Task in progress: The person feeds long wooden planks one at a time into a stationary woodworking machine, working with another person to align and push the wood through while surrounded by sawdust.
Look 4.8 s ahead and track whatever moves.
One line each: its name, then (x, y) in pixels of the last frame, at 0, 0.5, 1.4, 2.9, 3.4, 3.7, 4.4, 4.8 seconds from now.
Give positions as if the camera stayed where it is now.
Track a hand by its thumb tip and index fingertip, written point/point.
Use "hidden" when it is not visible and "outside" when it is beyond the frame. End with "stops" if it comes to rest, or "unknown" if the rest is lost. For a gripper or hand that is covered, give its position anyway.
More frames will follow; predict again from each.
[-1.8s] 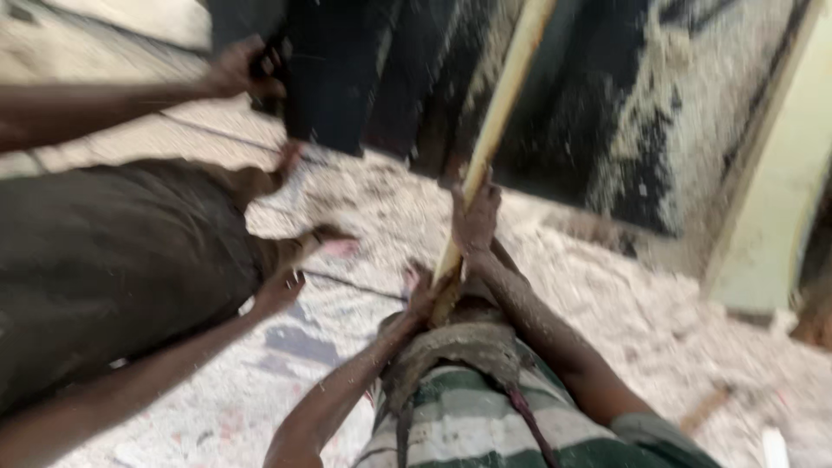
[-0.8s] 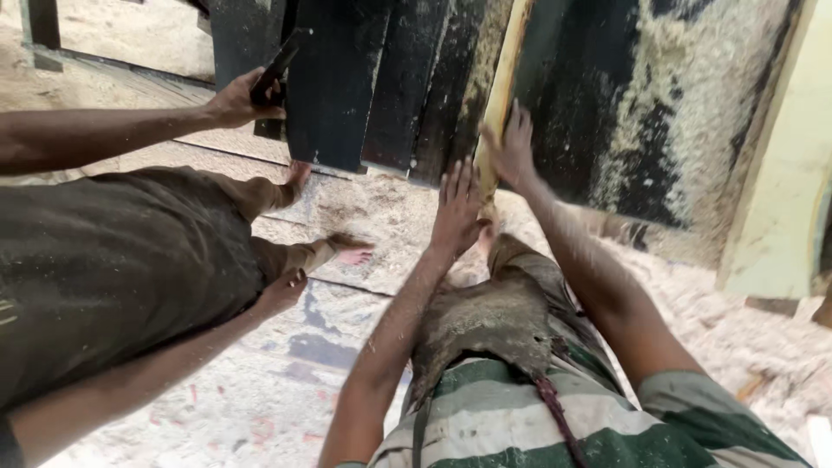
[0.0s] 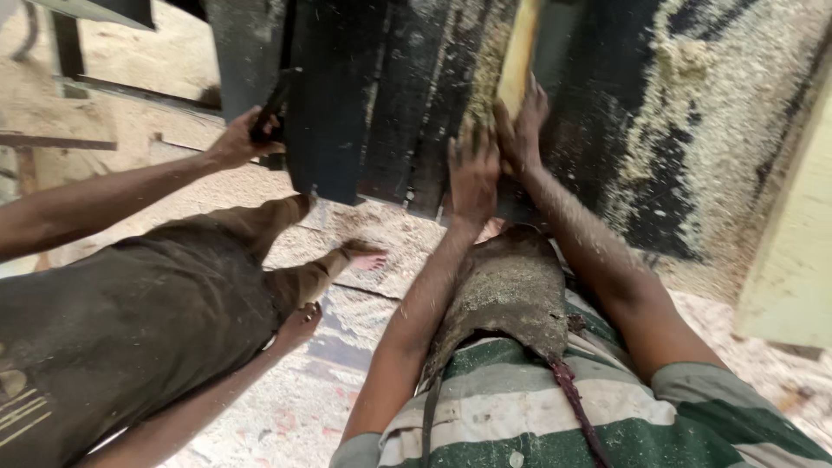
thin pale wooden strip: (519, 55) (483, 77) hidden hidden hidden hidden hidden hidden
left hand: (483, 163)/(491, 131) (445, 187)/(428, 155) (422, 260)/(481, 258) (481, 252)/(533, 265) (499, 274)/(584, 285) (482, 287)/(584, 305) (497, 268)/(582, 295) (511, 263)/(594, 300)
right hand: (497, 106)/(528, 75) (628, 153)/(668, 141) (444, 303)/(440, 268) (485, 282)/(485, 279) (565, 307)/(569, 305) (604, 307)/(593, 300) (509, 298)/(514, 294) (518, 301)/(520, 295)

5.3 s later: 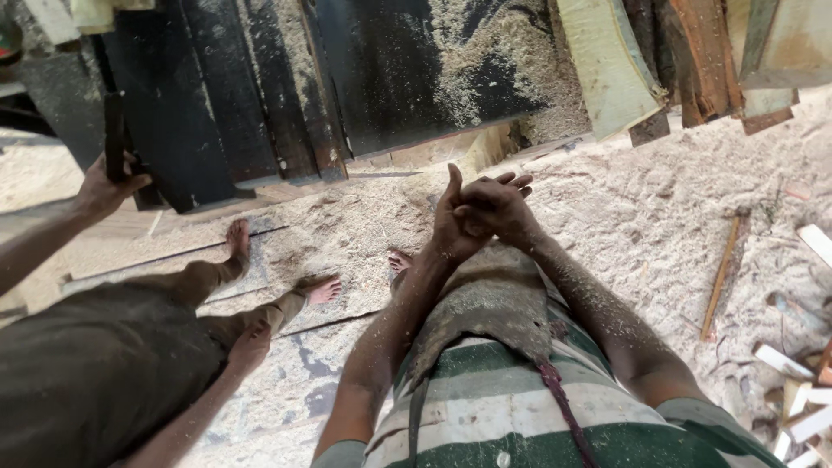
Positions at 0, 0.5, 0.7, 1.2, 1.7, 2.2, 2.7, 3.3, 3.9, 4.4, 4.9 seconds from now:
curved pale yellow plank: (601, 49) (601, 49) (601, 49) (601, 49) (601, 49) (601, 49) (601, 49) outside outside (475, 68) (362, 135)
left hand: (441, 168)/(513, 177) (490, 156)/(528, 178) (479, 150)/(491, 171) (483, 122)/(477, 115) (468, 104)/(473, 116) (466, 128)/(418, 106) outside (572, 226)/(571, 180) (520, 143)/(505, 135) (508, 198)/(476, 187) (443, 262)/(431, 249)
right hand: (457, 214)/(459, 204) (544, 150)/(545, 145) (620, 95)/(613, 97) (560, 96)/(567, 69) (555, 69)/(554, 51) (552, 84)/(610, 29) (546, 114)/(619, 41) (553, 134)/(617, 60) (562, 89)/(624, 2) (532, 143)/(526, 135) (457, 210)/(464, 195)

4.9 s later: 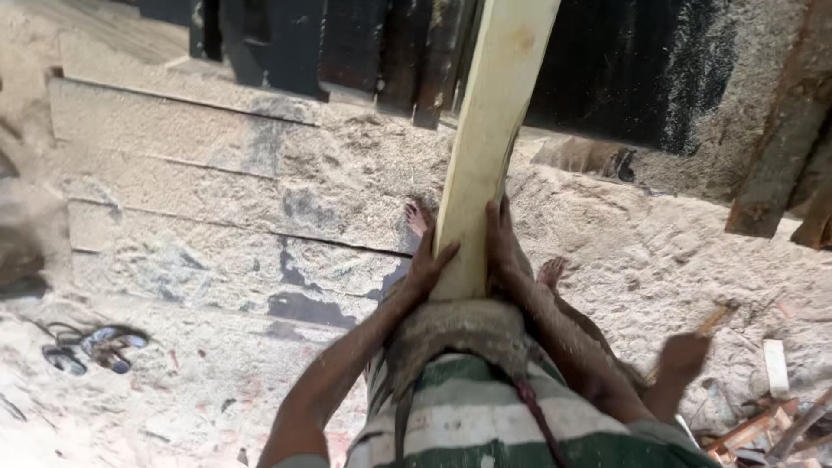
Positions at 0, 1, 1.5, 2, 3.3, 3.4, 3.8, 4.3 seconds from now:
curved pale yellow plank: (494, 117) outside outside outside outside outside outside outside
left hand: (454, 248)/(442, 228) (510, 136)/(483, 106) (523, 71)/(495, 45) (520, 18)/outside (498, 33)/outside (502, 27)/outside outside (520, 25)/outside
right hand: (491, 212)/(496, 199) (548, 76)/(551, 70) (566, 16)/(574, 18) outside outside outside outside outside

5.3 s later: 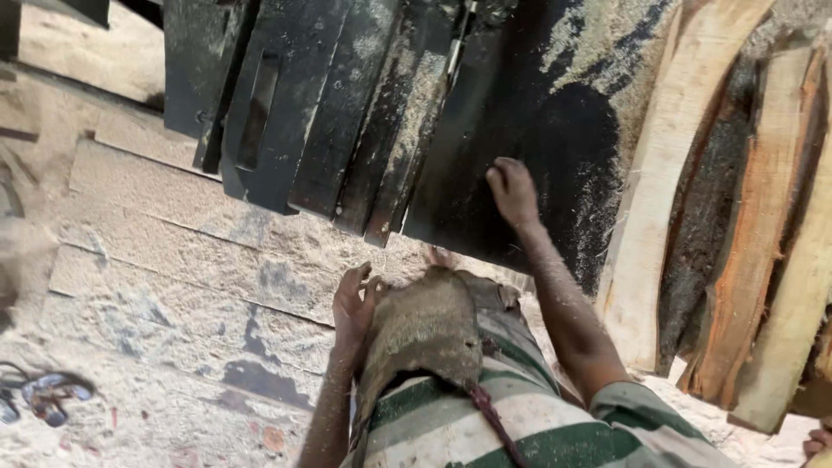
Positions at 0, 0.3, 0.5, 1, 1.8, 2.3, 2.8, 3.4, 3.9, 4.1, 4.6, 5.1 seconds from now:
curved pale yellow plank: (500, 25) (506, 19) (509, 15) (513, 140) (441, 138) (442, 85) (454, 77) (474, 50) (491, 35) (497, 38) (513, 46) (532, 55)
left hand: (377, 277)/(370, 264) (368, 261)/(365, 243) (369, 265)/(368, 251) (383, 277)/(380, 262) (386, 258)/(382, 261) (426, 148)/(410, 117) (428, 203)/(412, 151) (438, 106)/(442, 74) (435, 93)/(426, 66) (425, 161)/(420, 145) (382, 292)/(377, 285) (387, 291)/(385, 280)
right hand: (488, 172)/(498, 153) (500, 137)/(508, 127) (504, 128)/(517, 119) (491, 149)/(550, 117) (389, 201)/(460, 177) (413, 105)/(475, 75) (454, 146)/(472, 130) (494, 64)/(502, 58) outside outside (542, 150)/(560, 134) (560, 90)/(578, 81)

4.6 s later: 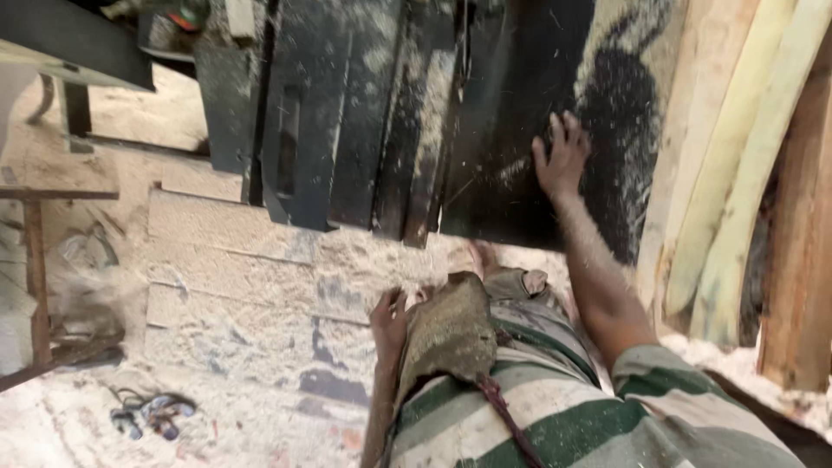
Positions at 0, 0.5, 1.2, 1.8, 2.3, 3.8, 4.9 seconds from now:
curved pale yellow plank: (498, 41) (515, 49) (440, 191) (419, 110) (448, 95) hidden (476, 121)
left hand: (400, 300)/(396, 294) (400, 300)/(399, 290) (419, 303)/(395, 279) (408, 225)/(380, 190) (431, 137)/(401, 107) (388, 191)/(385, 172) (405, 284)/(403, 269)
right hand: (540, 142)/(558, 121) (547, 80)/(568, 65) (387, 248)/(446, 215) (386, 160)/(435, 127) (418, 86)/(470, 55) outside (454, 136)/(486, 83)

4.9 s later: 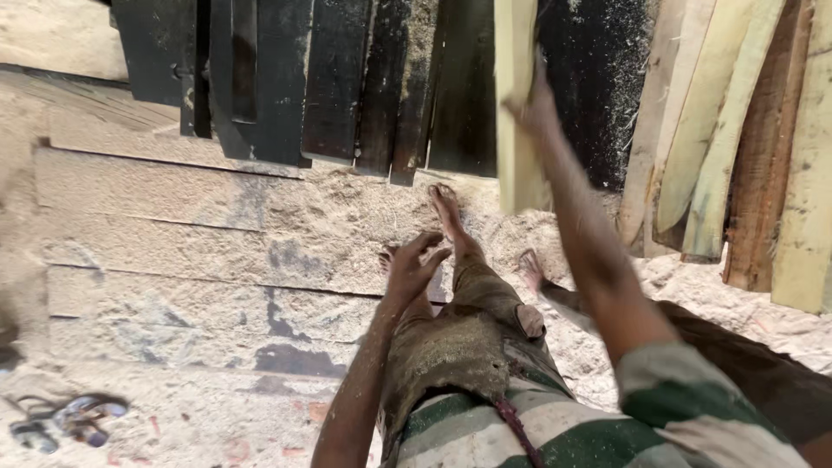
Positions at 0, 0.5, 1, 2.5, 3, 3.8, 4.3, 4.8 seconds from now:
curved pale yellow plank: (517, 85) (437, 154) (436, 70) outside outside outside (500, 133) (437, 156)
left hand: (447, 254)/(441, 239) (412, 275)/(405, 261) (445, 221)/(402, 170) (457, 57)/(447, 22) (441, 161)/(436, 141) (432, 253)/(425, 242) (458, 257)/(434, 229) (430, 287)/(427, 272)
right hand: (501, 99)/(541, 44) (396, 218)/(440, 180) (408, 154)/(455, 110) outside outside (568, 80)/(580, 71) (487, 140)/(526, 122) (409, 213)/(436, 191)

